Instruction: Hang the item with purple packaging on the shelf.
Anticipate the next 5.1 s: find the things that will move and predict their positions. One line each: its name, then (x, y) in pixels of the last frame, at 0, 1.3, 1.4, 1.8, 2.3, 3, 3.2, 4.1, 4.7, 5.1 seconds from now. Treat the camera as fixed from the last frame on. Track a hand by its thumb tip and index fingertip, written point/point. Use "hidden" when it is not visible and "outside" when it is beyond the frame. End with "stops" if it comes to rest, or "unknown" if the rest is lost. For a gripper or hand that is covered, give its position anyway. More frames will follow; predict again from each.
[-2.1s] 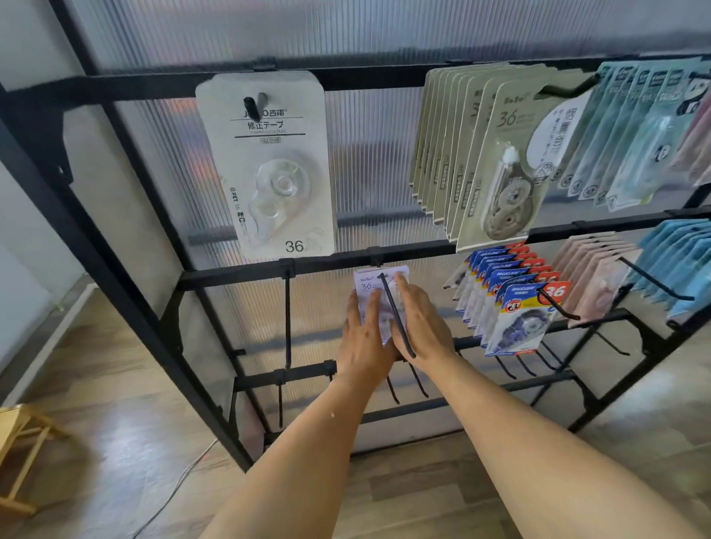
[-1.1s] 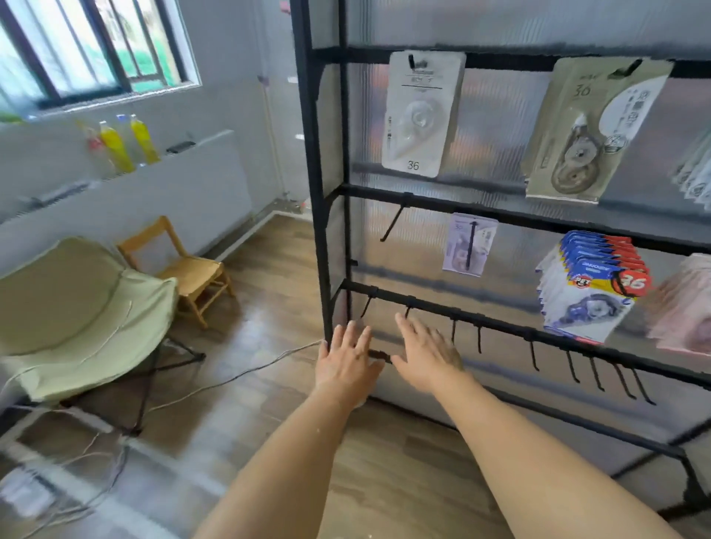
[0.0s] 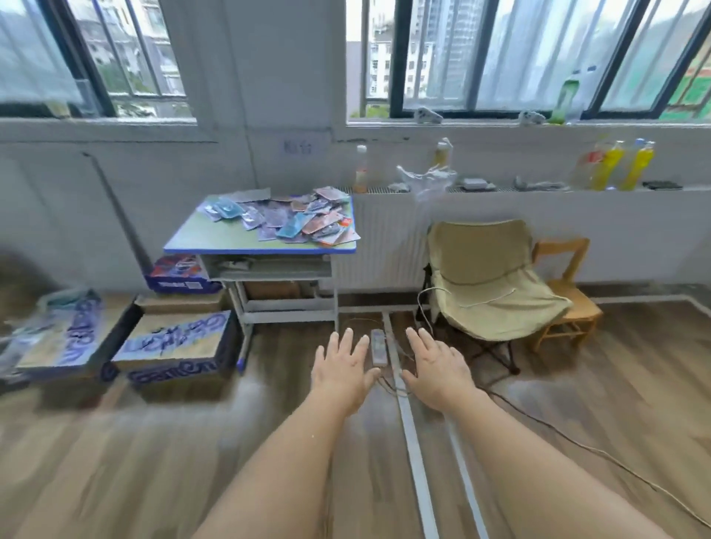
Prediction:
purple correction tape pack: (252, 218) (252, 218) (252, 218) (252, 218) (252, 214) (243, 224) (244, 225) (231, 222) (263, 224) (314, 257)
purple correction tape pack: (276, 216) (276, 216) (276, 216) (276, 216) (272, 213) (266, 212) (266, 211) (253, 203) (274, 212) (311, 247)
left hand: (377, 362)/(363, 328) (227, 231)/(221, 221) (231, 233)/(226, 223) (248, 226)/(245, 218) (260, 223)/(256, 213) (249, 231)/(245, 221) (249, 230)/(246, 221) (233, 230)/(233, 217) (261, 235)/(268, 219) (308, 273)/(324, 252)
right hand: (397, 366)/(408, 322) (254, 223)/(262, 207) (257, 223)/(264, 209) (271, 218)/(277, 210) (274, 218)/(282, 219) (264, 219)/(277, 216) (265, 218)/(277, 216) (254, 217)/(268, 211) (282, 233)/(299, 229) (329, 277)/(349, 277)

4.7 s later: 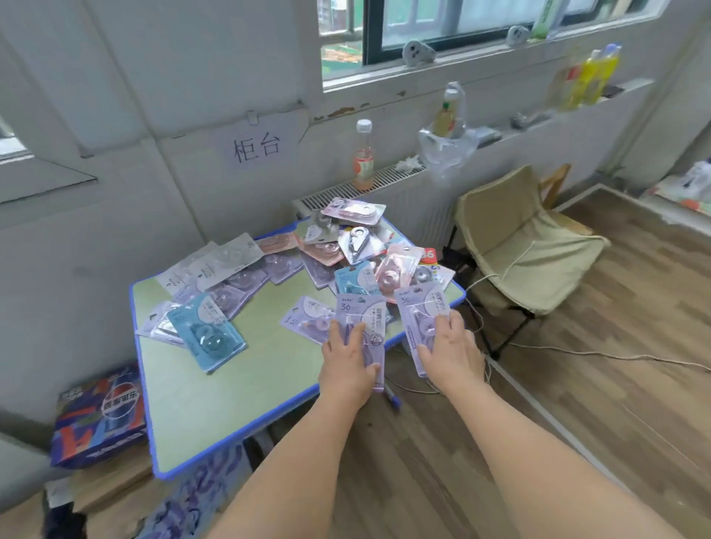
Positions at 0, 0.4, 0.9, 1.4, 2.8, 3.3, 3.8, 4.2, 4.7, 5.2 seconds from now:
purple correction tape pack: (361, 333) (565, 384) outside outside outside outside outside outside outside outside
purple correction tape pack: (427, 325) outside outside hidden hidden hidden hidden hidden hidden hidden
left hand: (376, 359)/(362, 319) (576, 422)/(564, 365) outside outside outside outside outside outside outside outside
right hand: (419, 340)/(436, 318) (648, 424)/(671, 405) outside outside outside outside outside outside outside outside

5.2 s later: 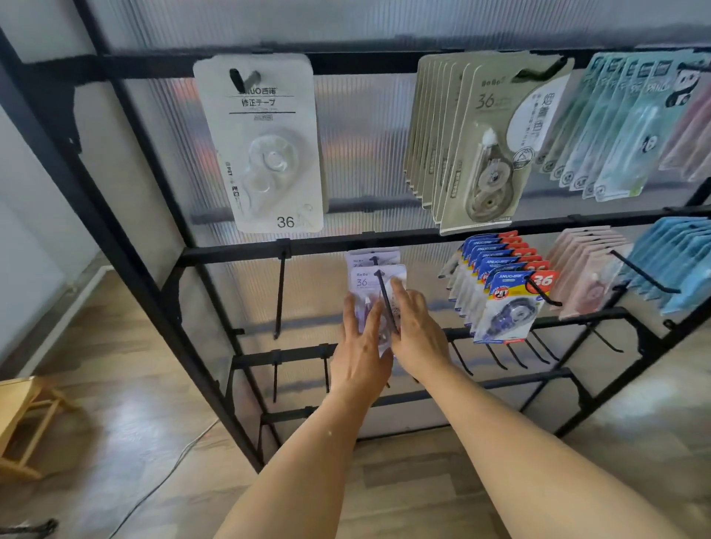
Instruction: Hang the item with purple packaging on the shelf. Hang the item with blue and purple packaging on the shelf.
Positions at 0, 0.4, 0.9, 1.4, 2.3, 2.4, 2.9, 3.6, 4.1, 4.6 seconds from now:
purple correction tape pack: (378, 304) (375, 287) stops
left hand: (394, 344)/(375, 289) (379, 326)/(371, 274) (372, 371)/(354, 326) outside/(243, 508) unknown
right hand: (389, 320)/(393, 275) (382, 317)/(387, 262) (389, 351)/(390, 300) (317, 532)/(294, 457) unknown

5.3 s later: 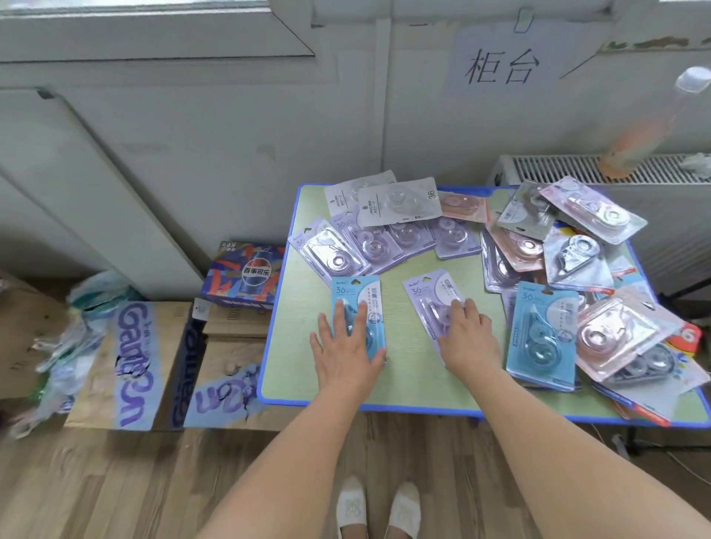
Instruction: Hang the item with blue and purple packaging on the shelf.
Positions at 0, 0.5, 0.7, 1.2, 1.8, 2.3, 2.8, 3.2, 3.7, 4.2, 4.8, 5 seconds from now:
purple correction tape pack: (438, 308) (438, 312) (445, 305) (545, 335) outside hidden hidden hidden hidden hidden hidden hidden
blue correction tape pack: (358, 316) (368, 320) (375, 313) (460, 315) outside hidden hidden hidden hidden hidden hidden hidden
left hand: (381, 344)/(359, 300) (384, 350)/(372, 310) (391, 341)/(381, 303) (468, 350)/(473, 302) outside unknown
right hand: (443, 332)/(456, 297) (447, 335)/(460, 310) (446, 330)/(468, 304) (534, 373)/(587, 343) outside unknown

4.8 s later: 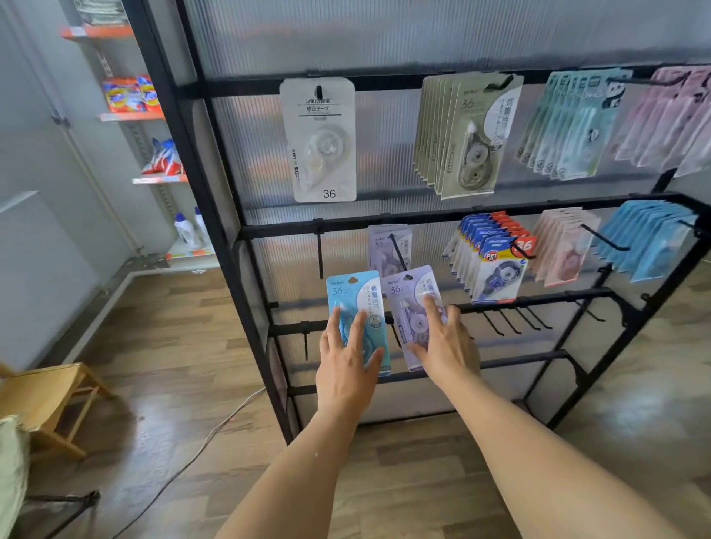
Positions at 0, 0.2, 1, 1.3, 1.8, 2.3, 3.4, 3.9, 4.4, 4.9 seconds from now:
purple correction tape pack: (419, 313) (415, 305) (403, 287) stops
blue correction tape pack: (358, 320) (363, 320) (524, 319) (657, 329) outside outside (665, 246) (673, 253) (673, 253) hidden
left hand: (378, 346)/(360, 305) (383, 343)/(365, 303) (537, 354)/(527, 308) (672, 375)/(663, 322) outside outside (674, 276)/(670, 236) (672, 304)/(652, 267) (605, 397)/(555, 373) outside
right hand: (409, 340)/(427, 292) (409, 330)/(424, 283) (544, 324)/(561, 291) (669, 350)/(695, 304) outside outside (674, 257)/(679, 227) (693, 283)/(698, 247) (610, 372)/(580, 329) outside

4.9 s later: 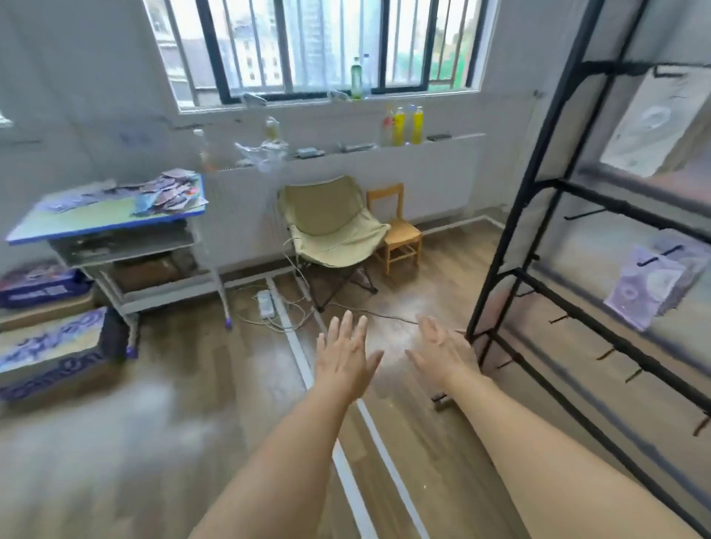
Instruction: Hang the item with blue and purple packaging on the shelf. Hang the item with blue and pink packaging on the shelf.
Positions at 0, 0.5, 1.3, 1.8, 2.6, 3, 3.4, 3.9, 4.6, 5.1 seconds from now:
blue correction tape pack: (144, 203) (144, 203) (144, 203) (144, 203) (145, 198) (146, 204) (142, 207) (126, 207) (118, 206) (130, 195)
pink correction tape pack: hidden (171, 193) (171, 193) (171, 193) (169, 194) (168, 198) (166, 200) (157, 201) (148, 205) (160, 194)
left hand: (380, 344)/(362, 309) (229, 299)/(209, 281) (148, 231)/(130, 222) (135, 214)/(124, 207) (147, 203)/(142, 197) (150, 206)/(149, 198) (146, 207)/(142, 199) (132, 206)/(124, 201) (122, 206)/(117, 200) (129, 198)/(131, 190)
right hand: (407, 342)/(419, 306) (251, 293)/(254, 264) (171, 217)/(171, 201) (158, 199)/(162, 188) (161, 190)/(169, 186) (152, 195)/(164, 188) (150, 197)/(162, 191) (147, 204)/(147, 197) (138, 202)/(147, 198) (147, 195)/(160, 188)

